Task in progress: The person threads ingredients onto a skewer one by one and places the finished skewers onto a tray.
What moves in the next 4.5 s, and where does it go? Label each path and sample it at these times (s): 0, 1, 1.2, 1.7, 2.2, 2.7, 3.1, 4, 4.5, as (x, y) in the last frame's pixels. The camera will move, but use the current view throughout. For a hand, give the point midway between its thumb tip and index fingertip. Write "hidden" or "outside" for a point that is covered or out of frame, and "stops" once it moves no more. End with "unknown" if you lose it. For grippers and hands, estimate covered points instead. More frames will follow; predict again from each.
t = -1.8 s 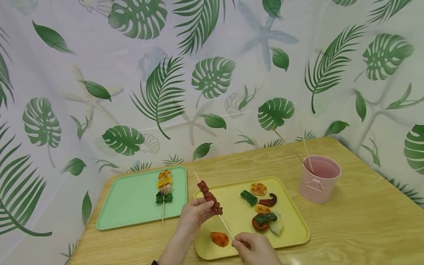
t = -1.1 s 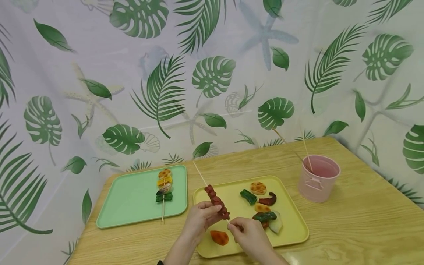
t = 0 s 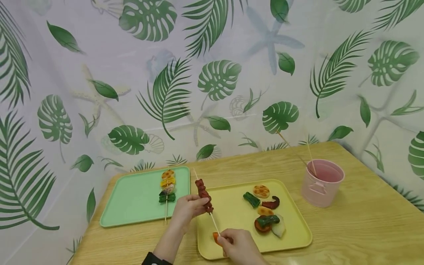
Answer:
skewer with red meat: (204, 197) (202, 197) (206, 196) (215, 197) (218, 195) (206, 196) (171, 189) (148, 189) (151, 192)
left hand: (214, 192) (212, 194) (215, 193) (223, 194) (225, 193) (213, 194) (185, 186) (160, 189) (161, 190)
right hand: (222, 231) (219, 231) (219, 231) (228, 229) (230, 225) (239, 218) (244, 217) (262, 214) (304, 161)

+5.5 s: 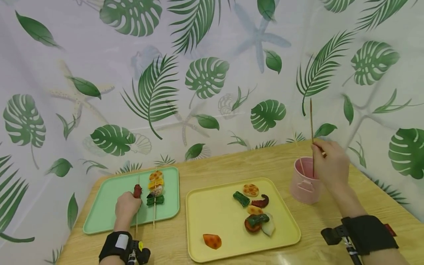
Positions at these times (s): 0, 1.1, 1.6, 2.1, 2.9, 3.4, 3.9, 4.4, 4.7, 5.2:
wooden skewer: (312, 138) (310, 174) (293, 195) (285, 206) (262, 216) (249, 213) (226, 225) (222, 225) stops
orange grilled food piece: (212, 241) (212, 241) (212, 239) (210, 228) (206, 215) (200, 197) (197, 183) (198, 184) (199, 186) (200, 187)
left hand: (149, 196) (211, 217) (217, 231) (216, 224) (210, 207) (205, 193) (203, 182) (204, 183) stops
right hand: (311, 143) (305, 181) (291, 200) (285, 208) (268, 223) (260, 226) (241, 239) (237, 239) (236, 238) (235, 236)

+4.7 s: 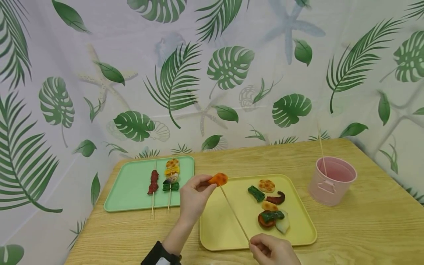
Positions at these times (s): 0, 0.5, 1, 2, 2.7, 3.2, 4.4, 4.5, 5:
wooden skewer: (239, 219) (238, 220) (236, 220) (238, 209) (237, 212) (237, 212) (228, 206) stops
orange grilled food piece: (218, 180) (219, 181) (216, 181) (215, 178) (201, 168) (200, 172) (206, 178) stops
left hand: (222, 177) (223, 179) (220, 178) (220, 178) (207, 168) (207, 172) (212, 177) stops
right hand: (252, 235) (250, 232) (247, 229) (250, 216) (266, 236) (267, 234) (263, 233) stops

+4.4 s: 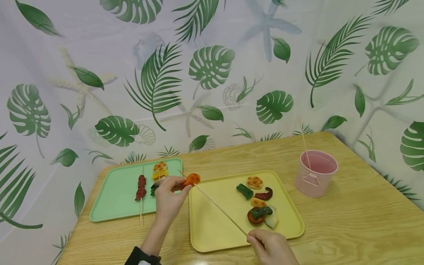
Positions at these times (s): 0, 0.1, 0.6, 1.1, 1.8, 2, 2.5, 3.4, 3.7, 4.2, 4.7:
wooden skewer: (216, 205) (217, 205) (218, 206) (220, 208) (224, 207) (224, 205) (224, 204) (224, 204) (226, 202) stops
orange grilled food piece: (192, 180) (193, 179) (194, 182) (200, 186) (206, 188) (208, 188) (210, 189) (213, 191) (220, 195) (223, 195) (223, 196)
left hand: (199, 178) (199, 178) (201, 180) (207, 185) (212, 187) (213, 188) (217, 189) (220, 191) (225, 193) stops
right hand: (250, 230) (250, 229) (250, 228) (251, 230) (255, 225) (256, 226) (258, 226) (257, 225) (257, 225) (257, 222) (253, 220)

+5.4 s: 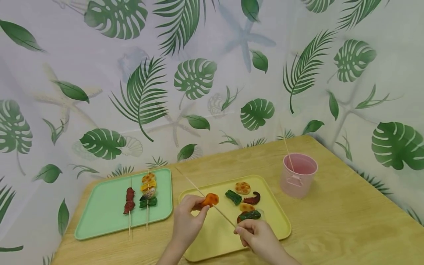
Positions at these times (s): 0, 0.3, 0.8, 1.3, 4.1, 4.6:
wooden skewer: (213, 205) (215, 206) (229, 213) (268, 184) hidden hidden
orange grilled food piece: (210, 200) (212, 201) (220, 203) (266, 180) hidden hidden
green pepper piece: (250, 216) (250, 216) (250, 216) (250, 216) (183, 182) (184, 182)
left hand: (215, 198) (216, 198) (222, 196) (238, 203) (191, 179) (191, 179)
right hand: (239, 222) (238, 221) (245, 221) (282, 204) unknown

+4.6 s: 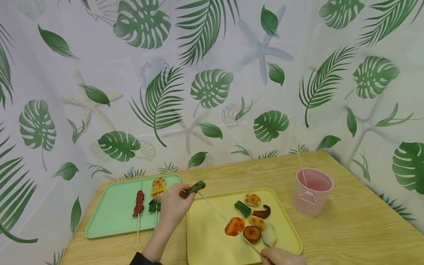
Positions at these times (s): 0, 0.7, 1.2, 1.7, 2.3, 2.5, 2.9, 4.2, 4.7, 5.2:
wooden skewer: hidden (227, 223) (226, 221) (227, 219) (227, 220) (227, 220) (228, 217) (227, 215) stops
orange grilled food piece: hidden (228, 227) (229, 224) (229, 219) (227, 221) (227, 221) (229, 217) (228, 214) (225, 213) (224, 211)
green pepper piece: (194, 188) (196, 189) (197, 190) (202, 191) (204, 191) (204, 191) (212, 198) stops
left hand: (201, 186) (203, 188) (204, 190) (208, 191) (210, 191) (212, 192) (217, 196) (218, 198) stops

